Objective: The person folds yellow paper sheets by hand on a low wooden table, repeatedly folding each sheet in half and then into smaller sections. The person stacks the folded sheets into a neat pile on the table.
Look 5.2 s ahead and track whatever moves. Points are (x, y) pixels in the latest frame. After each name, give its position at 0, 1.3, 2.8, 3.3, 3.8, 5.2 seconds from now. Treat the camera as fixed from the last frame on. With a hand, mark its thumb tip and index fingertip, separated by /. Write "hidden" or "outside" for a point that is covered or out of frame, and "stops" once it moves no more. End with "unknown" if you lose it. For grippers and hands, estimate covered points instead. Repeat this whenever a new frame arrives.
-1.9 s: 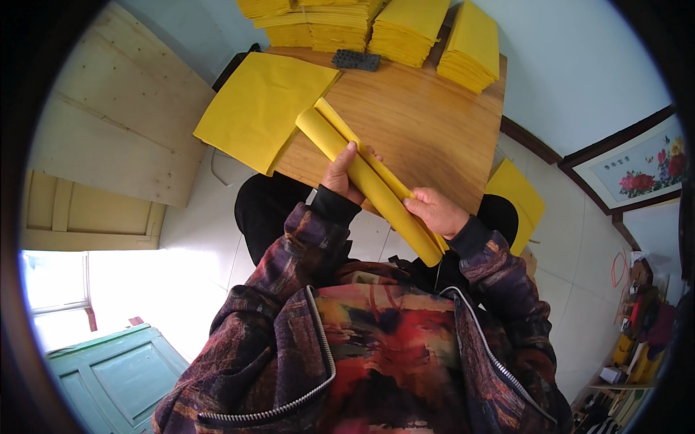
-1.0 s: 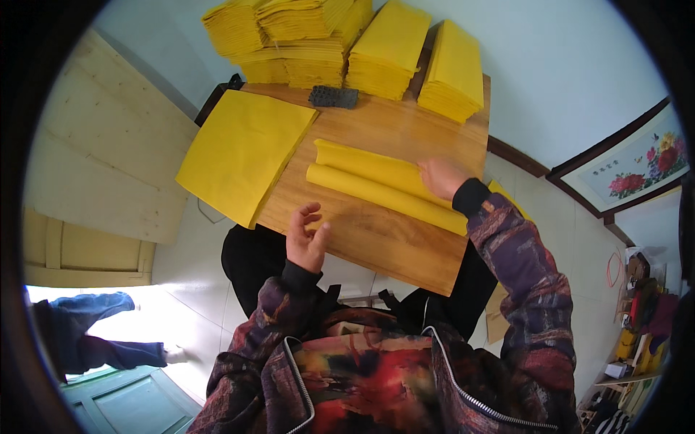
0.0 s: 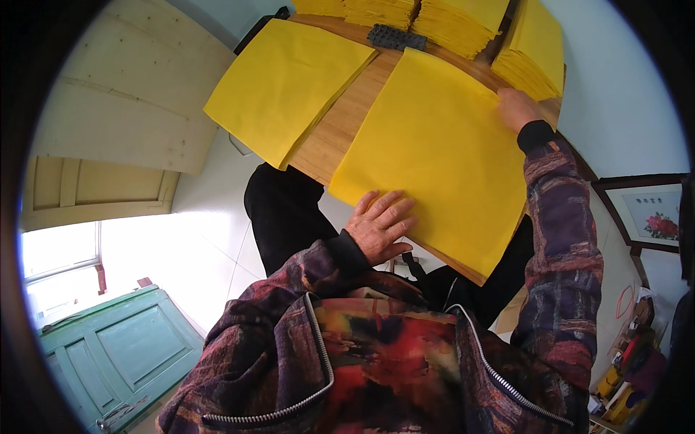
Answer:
thin sheaf of yellow paper sheets: (434, 152) (443, 152) (448, 154) (450, 156) (440, 156) (439, 159)
left hand: (405, 246)/(413, 220) (395, 235)/(412, 211) (363, 189)/(367, 153) (358, 218)/(370, 182) (391, 240)/(404, 235) (394, 232)/(409, 223)
right hand: (502, 101)/(503, 99) (475, 221)/(480, 208) (507, 221)/(522, 204) (486, 233)/(493, 222) (452, 165)/(453, 152) (451, 168)/(453, 154)

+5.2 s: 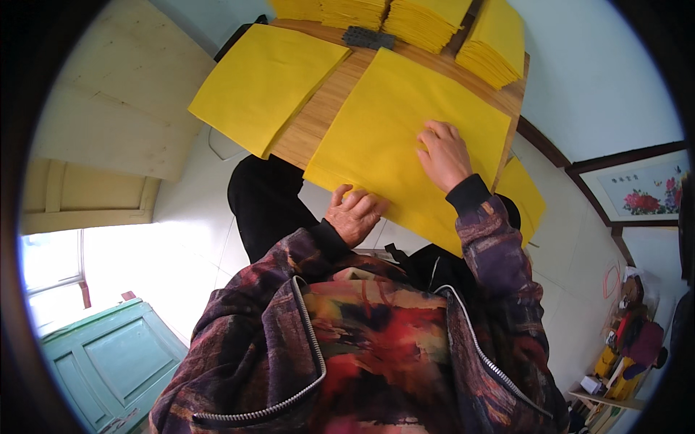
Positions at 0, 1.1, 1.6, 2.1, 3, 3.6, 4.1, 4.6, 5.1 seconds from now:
thin sheaf of yellow paper sheets: (410, 143) (417, 138) (418, 143) (417, 140) (415, 151) (411, 151) (409, 156) (406, 161) (412, 152)
left hand: (373, 215)/(387, 204) (370, 217)/(382, 205) (367, 215)/(384, 199) (367, 210)/(386, 185) (311, 184)/(326, 173) (307, 186)/(326, 171) (297, 179)/(330, 156) (308, 176)/(322, 162) (313, 154)/(317, 149)
right hand: (423, 152)/(423, 139) (418, 141)/(425, 119) (458, 171)/(465, 151) (441, 244)/(460, 213) (446, 255)/(455, 223) (453, 254)/(464, 213) (456, 260)/(458, 222) (461, 255)/(459, 219) (468, 232)/(466, 218)

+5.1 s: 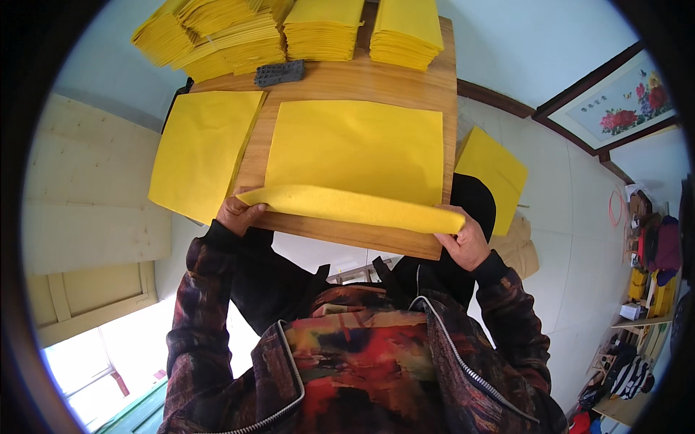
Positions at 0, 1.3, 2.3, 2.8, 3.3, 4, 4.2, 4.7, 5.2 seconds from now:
thin sheaf of yellow paper sheets: (355, 171) (357, 162) (361, 162) (359, 160) (354, 159) (361, 154) (357, 151) (362, 156) (364, 157)
left hand: (265, 207)/(267, 200) (276, 188)/(266, 167) (272, 181)/(269, 173) (275, 178)/(273, 171) (366, 173)/(366, 158) (316, 198)/(294, 171) (381, 184)/(370, 153) (316, 182)/(300, 147) (315, 182)/(298, 148)
right hand: (439, 230)/(432, 217) (441, 212)/(440, 202) (434, 207)/(438, 205) (432, 201)/(420, 175) (422, 202)/(404, 176) (427, 207)/(408, 174) (427, 207)/(407, 174) (356, 200)/(347, 163) (342, 208)/(373, 168)

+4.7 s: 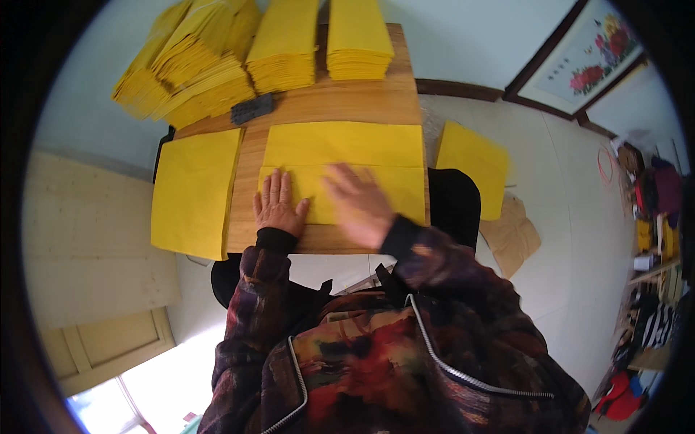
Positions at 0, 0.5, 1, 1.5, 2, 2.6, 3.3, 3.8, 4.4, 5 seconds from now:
right hand: (342, 213)/(327, 180) (332, 223)/(353, 180) (389, 231)/(410, 186) (353, 227)/(362, 185) (413, 182)/(420, 161) (405, 186)/(419, 171) (413, 207)/(427, 208) (419, 217)/(425, 225) (418, 219)/(428, 223) (403, 214)/(386, 194)

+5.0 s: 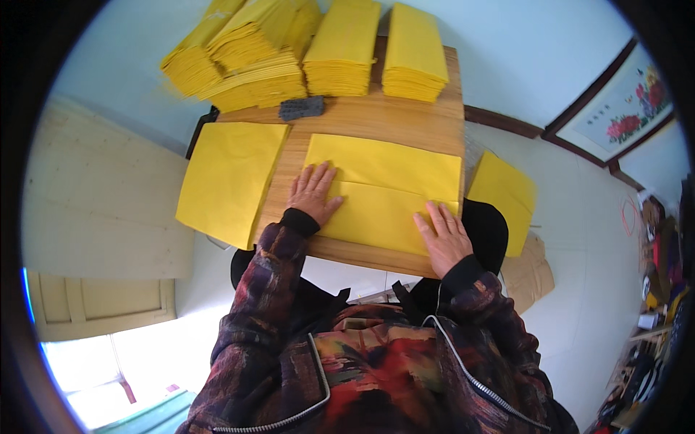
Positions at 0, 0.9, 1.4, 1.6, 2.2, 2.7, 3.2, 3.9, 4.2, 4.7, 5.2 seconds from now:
left hand: (338, 201)/(330, 169) (354, 222)/(347, 187) (352, 221)/(353, 193) (352, 220)/(354, 193) (349, 220)/(352, 193) (413, 230)/(417, 203) (345, 213)/(342, 181) (346, 212)/(340, 180) (348, 212)/(347, 181) (353, 205)/(349, 173) (334, 230)/(331, 218)
right hand: (432, 238)/(419, 216) (434, 238)/(420, 215) (432, 238)/(421, 215) (392, 231)/(390, 213) (368, 247)/(390, 207) (390, 275)/(410, 231) (396, 274)/(411, 240) (437, 228)/(457, 199) (438, 188)/(444, 163) (447, 207)/(454, 183) (412, 242)/(414, 216)

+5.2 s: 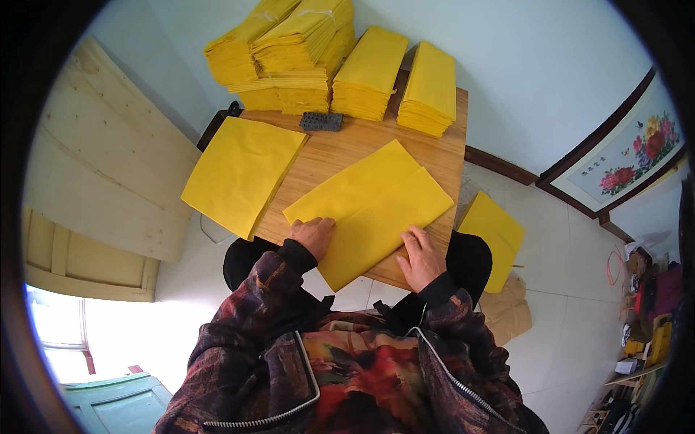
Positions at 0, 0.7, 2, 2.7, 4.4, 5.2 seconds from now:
thin sheaf of yellow paper sheets: (371, 210) (364, 210) (375, 238) (374, 239) (375, 226) (376, 226)
left hand: (331, 238)/(330, 227) (362, 269)/(367, 246) (310, 261)/(323, 242) (301, 247)/(306, 241) (306, 216)/(295, 206) (309, 216)/(302, 214)
right hand: (401, 258)/(406, 235) (419, 204)/(421, 179) (428, 295)/(425, 266) (436, 282)/(433, 268) (441, 245)/(447, 259) (442, 246)/(449, 259)

